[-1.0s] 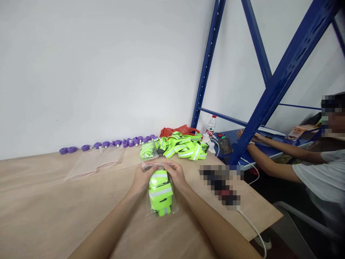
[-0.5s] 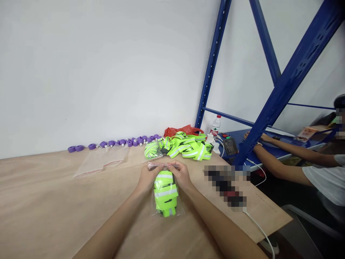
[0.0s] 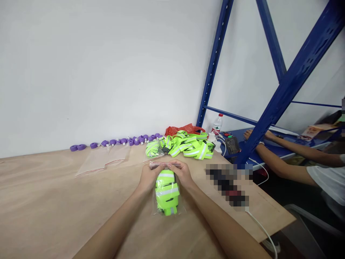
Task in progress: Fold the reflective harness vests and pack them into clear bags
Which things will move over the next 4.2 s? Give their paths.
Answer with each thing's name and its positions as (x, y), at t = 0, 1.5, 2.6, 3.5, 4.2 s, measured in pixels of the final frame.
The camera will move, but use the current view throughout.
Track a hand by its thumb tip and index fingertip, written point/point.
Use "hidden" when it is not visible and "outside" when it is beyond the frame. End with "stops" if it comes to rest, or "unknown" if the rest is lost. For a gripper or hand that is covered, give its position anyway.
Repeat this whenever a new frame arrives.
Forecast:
clear bag with folded neon vest: (167, 191) (131, 140) (140, 150) stops
neon reflective harness vest: (181, 142) (181, 142) (181, 142) (177, 144) (190, 71)
left hand: (166, 164)/(167, 164) (119, 133)/(119, 134) (142, 161)/(140, 161) (145, 161)/(149, 158) (147, 160)/(148, 153)

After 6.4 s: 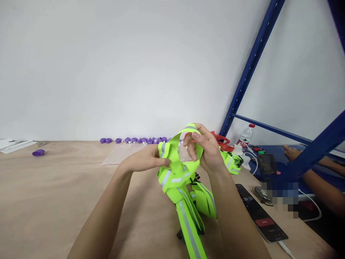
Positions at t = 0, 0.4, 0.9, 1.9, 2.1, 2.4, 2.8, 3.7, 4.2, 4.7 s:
neon reflective harness vest: (181, 176) (163, 168) (157, 168) (157, 184) (158, 183) (159, 186) (160, 181) (173, 166) (167, 168) (151, 185)
left hand: (172, 163)/(174, 162) (155, 134)/(154, 134) (152, 138)/(144, 142) (149, 141)/(151, 144) (151, 142)/(154, 142) (157, 142)/(158, 139) (153, 139)/(157, 140) (129, 131)/(132, 122) (100, 116)/(98, 109) (120, 114)/(125, 108)
right hand: (192, 131)/(190, 130) (186, 132)/(186, 133) (188, 130)/(192, 119) (181, 144)/(181, 143) (173, 144)/(174, 146) (153, 174)/(159, 168) (173, 162)/(171, 163) (235, 123)/(233, 125) (245, 122)/(245, 120) (214, 213)/(192, 202)

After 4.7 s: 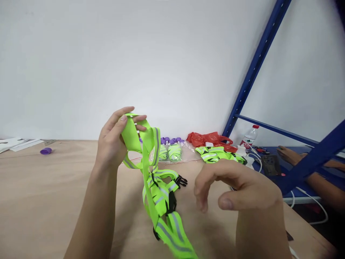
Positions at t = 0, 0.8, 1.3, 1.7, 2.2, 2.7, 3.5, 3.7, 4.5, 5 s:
neon reflective harness vest: (157, 183) (157, 175) (168, 162) (176, 178) (179, 175) (157, 161) (153, 160) (150, 163) (158, 191) (150, 184)
left hand: (130, 114)/(134, 109) (127, 111)/(131, 101) (135, 123)/(137, 124) (153, 157)/(159, 150) (177, 161)/(182, 148) (151, 134)/(144, 137) (126, 117)/(123, 109) (121, 115)/(118, 109) (153, 136)/(157, 120) (141, 123)/(140, 110)
right hand: (224, 210)/(201, 199) (159, 168)/(154, 163) (193, 144)/(193, 138) (197, 136)/(193, 126) (203, 136)/(194, 125) (189, 153)/(184, 134) (188, 144)/(195, 151) (184, 160)/(192, 168) (174, 182)/(173, 178) (177, 196)/(167, 186)

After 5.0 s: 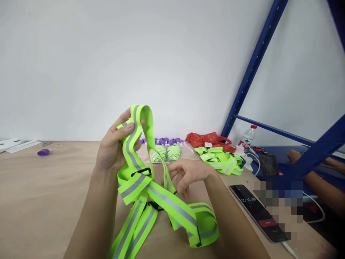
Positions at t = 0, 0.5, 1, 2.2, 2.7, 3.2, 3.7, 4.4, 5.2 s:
neon reflective harness vest: (148, 186) (143, 186) (147, 176) (157, 169) (169, 191) (185, 173) (169, 185) (167, 174) (161, 156)
left hand: (139, 124)/(137, 111) (126, 122)/(124, 111) (148, 130)/(148, 119) (154, 131)/(161, 113) (159, 133)/(158, 134) (176, 179)/(169, 172) (162, 133)/(159, 132) (171, 142)/(175, 130) (127, 126)/(89, 86)
right hand: (175, 197)/(165, 187) (165, 169)/(167, 173) (187, 138)/(182, 142) (159, 164)/(160, 156) (175, 144)/(183, 155) (198, 127)/(202, 140) (180, 143)/(187, 152) (175, 150)/(175, 151) (193, 150)/(183, 136)

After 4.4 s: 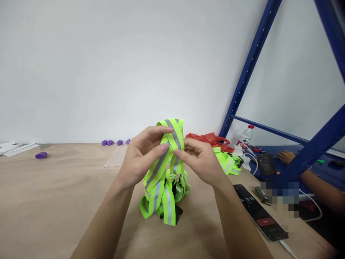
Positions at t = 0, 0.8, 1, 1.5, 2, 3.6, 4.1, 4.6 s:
neon reflective harness vest: (165, 175) (159, 157) (159, 156) (162, 165) (151, 163) (170, 169) (175, 175) (175, 175)
left hand: (169, 143)/(172, 131) (125, 128)/(88, 91) (123, 126)/(95, 92) (151, 133)/(131, 99) (134, 126)/(113, 98) (172, 154)/(170, 147) (172, 149)/(160, 149) (170, 168)/(164, 173)
right hand: (173, 150)/(173, 152) (191, 150)/(182, 137) (188, 152)/(179, 140) (168, 156)/(175, 164) (157, 173)/(157, 150) unknown

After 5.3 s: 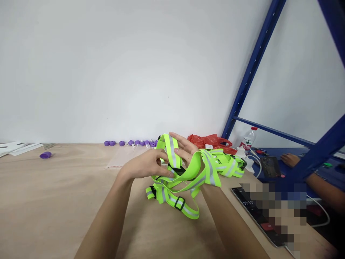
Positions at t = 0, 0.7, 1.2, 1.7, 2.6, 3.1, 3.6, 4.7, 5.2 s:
neon reflective harness vest: (181, 176) (173, 183) (172, 189) (176, 192) (179, 182) (148, 166) (147, 166) (134, 146) (129, 153)
left hand: (175, 175)/(175, 172) (108, 122)/(115, 121) (142, 134)/(137, 144) (145, 159)/(133, 163) (201, 164)/(188, 177) (145, 136)/(135, 152) (144, 128)/(144, 133) (53, 119)/(53, 97) unknown
right hand: (173, 148)/(169, 132) (163, 173)/(156, 169) unknown

